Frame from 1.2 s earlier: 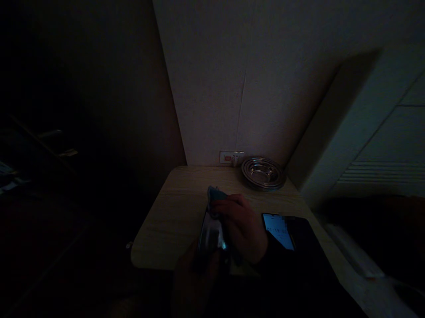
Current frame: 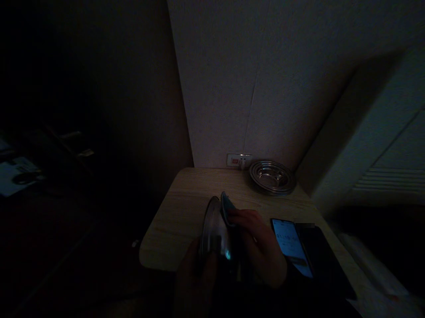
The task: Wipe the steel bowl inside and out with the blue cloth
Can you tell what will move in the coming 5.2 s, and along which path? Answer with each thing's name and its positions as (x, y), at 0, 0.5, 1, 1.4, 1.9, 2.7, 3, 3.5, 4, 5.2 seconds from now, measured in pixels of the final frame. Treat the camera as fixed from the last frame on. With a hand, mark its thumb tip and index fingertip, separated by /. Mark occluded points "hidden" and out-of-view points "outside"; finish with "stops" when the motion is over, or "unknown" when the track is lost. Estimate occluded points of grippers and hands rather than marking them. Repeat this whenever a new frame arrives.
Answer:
steel bowl: (216, 240) (220, 240) (226, 238) (222, 241) (215, 244) (218, 239) (219, 238) (219, 237) (219, 238) (211, 230)
blue cloth: (229, 212) (225, 212) (227, 204) (225, 205) (225, 218) (225, 203) (226, 203) (226, 204) (226, 207) (223, 217)
left hand: (211, 247)/(209, 236) (219, 248)/(218, 237) (224, 256)/(221, 245) (209, 258)/(204, 248) (203, 246)/(205, 238) (206, 247)/(207, 243) (206, 242)/(209, 237) (207, 238)/(214, 233) (206, 234)/(213, 231) (199, 235)/(200, 228)
right hand: (241, 226)/(226, 220) (229, 240)/(215, 236) (234, 230)/(216, 232) (239, 211)/(224, 209) (223, 248)/(209, 243) (236, 219)/(218, 214) (235, 216)/(217, 213) (237, 235)/(221, 231) (235, 225)/(218, 221) (218, 251)/(203, 244)

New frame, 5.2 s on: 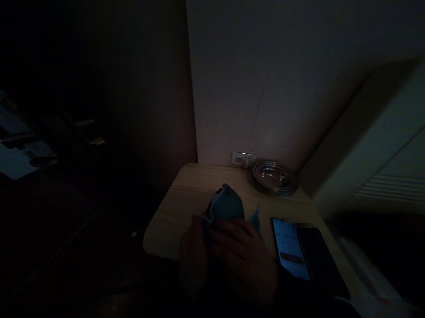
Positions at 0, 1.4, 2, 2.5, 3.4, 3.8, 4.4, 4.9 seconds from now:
steel bowl: (214, 223) (217, 225) (221, 226) (222, 223) (220, 229) (219, 225) (228, 219) (237, 218)
blue cloth: (227, 210) (232, 216) (227, 199) (229, 193) (246, 217) (235, 221) (235, 215) (245, 229)
left hand: (202, 226)/(203, 221) (200, 213)/(209, 217) (202, 212)/(211, 219) (203, 213)/(211, 219) (189, 214)/(204, 222) (188, 217)/(209, 223) (225, 223)/(224, 218) (233, 224)/(230, 216)
right hand: (222, 242)/(208, 234) (229, 241)/(215, 228) (230, 236)/(215, 226) (234, 234)/(218, 222) (252, 211)/(241, 201) (240, 248)/(226, 234) (242, 242)/(230, 234) (291, 228)/(290, 229)

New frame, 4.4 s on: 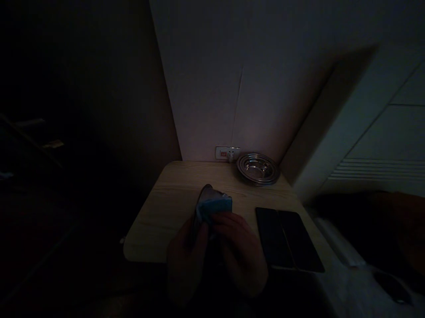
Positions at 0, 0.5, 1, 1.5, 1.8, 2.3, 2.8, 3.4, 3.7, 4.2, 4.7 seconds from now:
steel bowl: (209, 216) (218, 213) (217, 212) (214, 220) (212, 225) (206, 226) (204, 229) (206, 216) (200, 219) stops
blue cloth: (215, 210) (226, 224) (223, 221) (217, 210) (218, 199) (228, 215) (231, 222) (211, 212) (209, 207) (216, 215) (227, 214)
left hand: (204, 220)/(206, 214) (213, 219)/(212, 212) (209, 219)/(211, 214) (192, 225)/(199, 225) (192, 228)/(198, 226) (187, 242)/(188, 235) (189, 233)/(192, 224) (187, 223)/(192, 222) (180, 226)/(188, 223) (172, 227)/(182, 226) (178, 224)/(183, 225)
right hand: (221, 237)/(208, 231) (273, 216)/(272, 217) (259, 234)/(250, 221) (218, 243)/(207, 226) (214, 229)/(201, 216) (230, 191)/(220, 188) (240, 203)/(232, 197) (211, 236)/(200, 224) (215, 216)/(203, 203) (215, 194)/(207, 188) (228, 194)/(225, 185)

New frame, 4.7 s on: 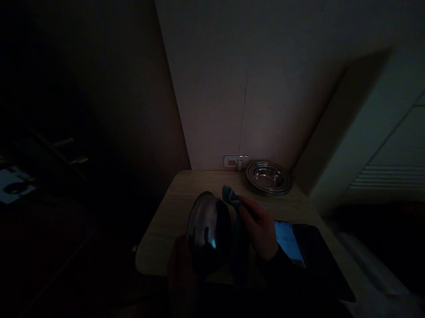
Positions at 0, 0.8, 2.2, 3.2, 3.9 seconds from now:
blue cloth: (238, 228) (232, 235) (238, 236) (231, 227) (224, 224)
left hand: (188, 237)/(193, 237) (199, 236)/(203, 232) (195, 241)/(200, 241) (199, 242)/(198, 239) (204, 238)/(199, 235)
right hand: (239, 206)/(235, 197) (226, 221)/(217, 216) (233, 202)/(224, 200) (233, 236)/(225, 221) (222, 228)/(211, 221)

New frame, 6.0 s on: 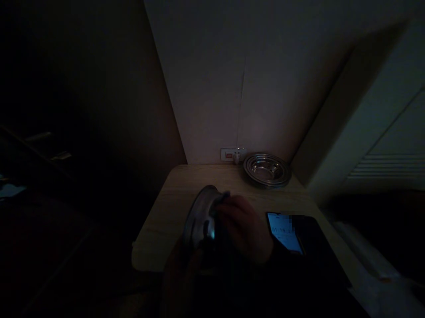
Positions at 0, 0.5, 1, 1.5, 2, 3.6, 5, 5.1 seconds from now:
steel bowl: (205, 226) (206, 227) (205, 227) (203, 228) (214, 229) hidden (219, 226) (223, 228)
blue cloth: (226, 231) (232, 239) (222, 226) (237, 239) (239, 237) (233, 246) (223, 222) (234, 244)
left hand: (198, 247)/(190, 237) (201, 246)/(195, 237) (201, 249)/(200, 241) (196, 253)/(190, 244) (197, 252)/(193, 243) unknown
right hand: (218, 223)/(207, 219) (224, 214)/(214, 214) (217, 223)/(207, 221) (236, 199)/(229, 197) (241, 218)/(232, 209) (228, 213)/(218, 209) (220, 223)/(211, 226) (221, 223)/(212, 224)

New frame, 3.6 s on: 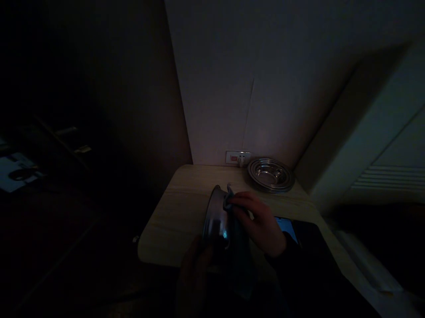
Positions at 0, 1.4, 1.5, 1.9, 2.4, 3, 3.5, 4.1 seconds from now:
steel bowl: hidden (225, 222) (228, 224) (224, 220) (216, 226) (222, 226) stops
blue cloth: (238, 240) (230, 217) (239, 238) (228, 219) (238, 241) (238, 241) (243, 242) (229, 216)
right hand: (234, 210)/(225, 206) (227, 218)/(218, 220) (227, 218)/(219, 219) (224, 224)/(215, 225) (238, 203)/(233, 200) (223, 222)/(215, 221) (226, 218)/(217, 220) (222, 231)/(212, 232)

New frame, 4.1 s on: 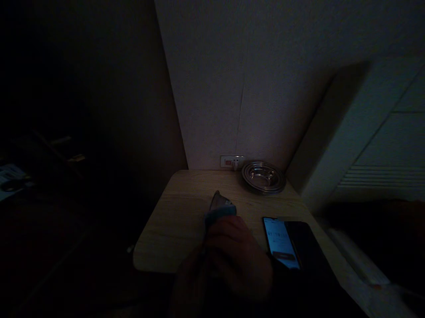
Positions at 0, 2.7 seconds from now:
steel bowl: (218, 224) (208, 224)
blue cloth: (222, 216) (261, 219)
left hand: (211, 250)/(211, 242) (214, 251)/(224, 239)
right hand: (215, 230)/(206, 231) (281, 188)/(276, 188)

